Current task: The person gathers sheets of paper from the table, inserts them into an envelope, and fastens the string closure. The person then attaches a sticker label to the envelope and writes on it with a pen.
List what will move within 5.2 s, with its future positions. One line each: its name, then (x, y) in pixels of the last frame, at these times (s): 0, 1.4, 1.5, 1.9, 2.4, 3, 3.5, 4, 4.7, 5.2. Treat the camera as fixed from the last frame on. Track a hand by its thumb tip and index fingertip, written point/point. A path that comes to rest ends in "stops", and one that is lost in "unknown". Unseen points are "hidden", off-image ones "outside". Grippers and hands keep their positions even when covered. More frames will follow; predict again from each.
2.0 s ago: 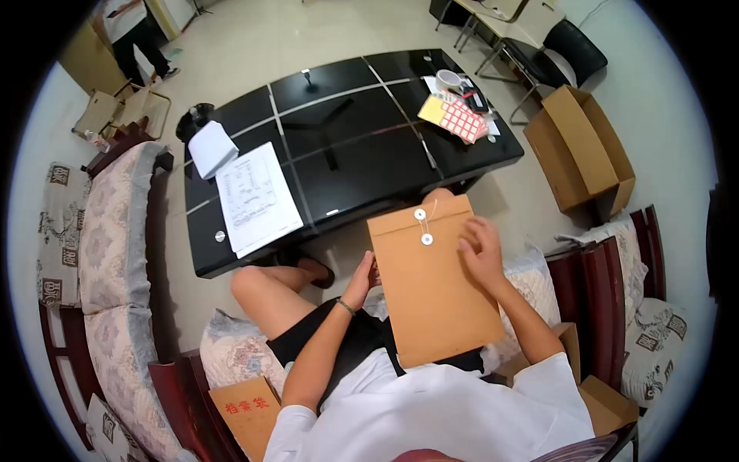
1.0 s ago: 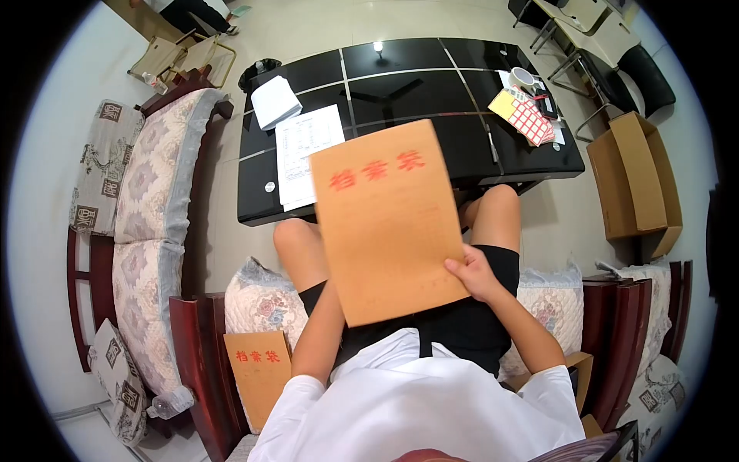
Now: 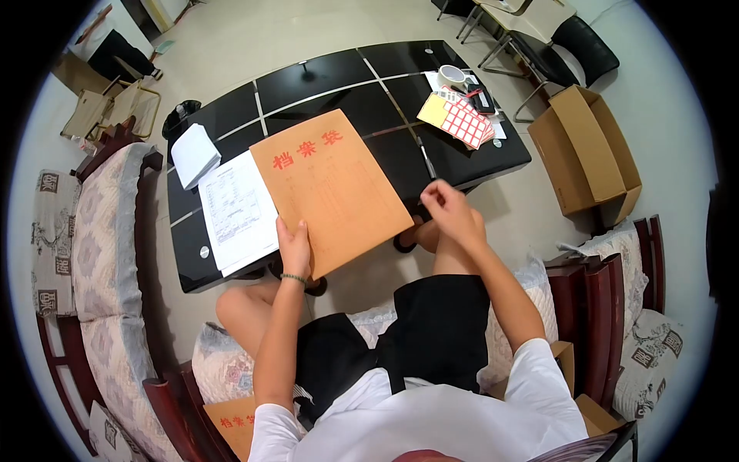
brown string-closure envelope: (329, 191) (333, 165) stops
gray pen: (427, 161) (348, 188) (355, 178) (350, 166) (350, 164) (340, 167) (345, 163) (341, 163) stops
red-bordered label sheet with exposed yellow backing: (451, 118) (339, 172) (336, 177) (335, 175) (338, 177) (327, 178) (332, 173) (334, 175) (329, 180) (332, 181)
left hand: (302, 221)/(291, 207) (339, 208)/(331, 182) (340, 212)/(335, 187) (343, 213)/(337, 189) (339, 208)/(333, 184) (318, 181)/(320, 184) (322, 179)/(327, 181) stops
right hand: (423, 197)/(426, 193) (343, 190)/(349, 181) (345, 184)/(352, 174) (340, 174)/(347, 161) (338, 176)/(345, 160) (327, 180)/(330, 163) (329, 172)/(337, 161) stops

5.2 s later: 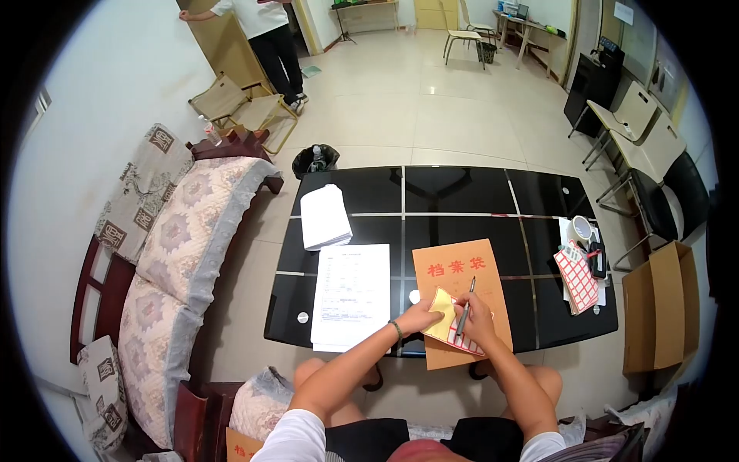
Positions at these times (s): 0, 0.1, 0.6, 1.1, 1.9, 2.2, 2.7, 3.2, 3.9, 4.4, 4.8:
brown string-closure envelope: (461, 300) (461, 300) (461, 300) (461, 300) (461, 300) (461, 300) (461, 300) (461, 300) (461, 300) (453, 320) (455, 321)
gray pen: (465, 307) (465, 307) (465, 307) (472, 302) (495, 294) (466, 313) (471, 309) (468, 306) (478, 280) (469, 296) (470, 298)
red-bordered label sheet with exposed yellow backing: (455, 321) (455, 322) (454, 324) (453, 333) (391, 302) (382, 295) stops
small white sticker label: hidden hidden hidden hidden (483, 289) (455, 302) (450, 311) (450, 310) (462, 283) (452, 302) (454, 301)
left hand: (442, 315)/(447, 310) (442, 315)/(447, 310) (441, 316)/(446, 311) (440, 323)/(445, 319) (390, 281)/(387, 263) (454, 303)/(457, 309) (452, 312)/(448, 314) (451, 313)/(447, 313) (443, 320)/(438, 290) (447, 338)/(443, 305) (449, 336)/(449, 305)
right hand: (456, 309)/(461, 303) (455, 311)/(460, 304) (457, 310)/(460, 304) (463, 306)/(465, 300) (484, 291)/(492, 286) (461, 315)/(461, 307) (455, 311)/(463, 303) (456, 309)/(463, 304) (462, 280)/(474, 271) (455, 298)/(465, 289) (457, 298)/(468, 292)

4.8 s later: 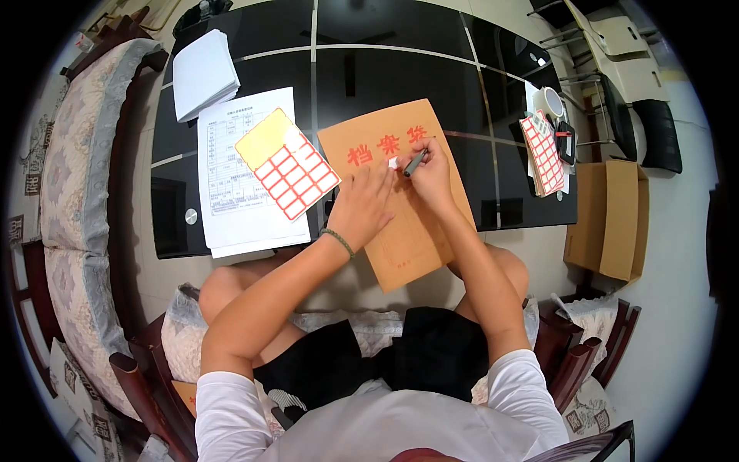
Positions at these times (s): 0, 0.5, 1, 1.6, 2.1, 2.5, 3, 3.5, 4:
gray pen: (417, 159) (420, 161) (419, 164) (420, 165) (420, 166) (418, 162) (422, 156) (442, 143) (424, 153)
right hand: (398, 158)/(413, 150) (401, 156)/(416, 151) (400, 160)/(414, 158) (401, 159)/(416, 160) (401, 161)/(415, 160) (399, 160)/(414, 159) (400, 162)/(420, 150) (418, 132)/(412, 138) (387, 150)/(401, 159)

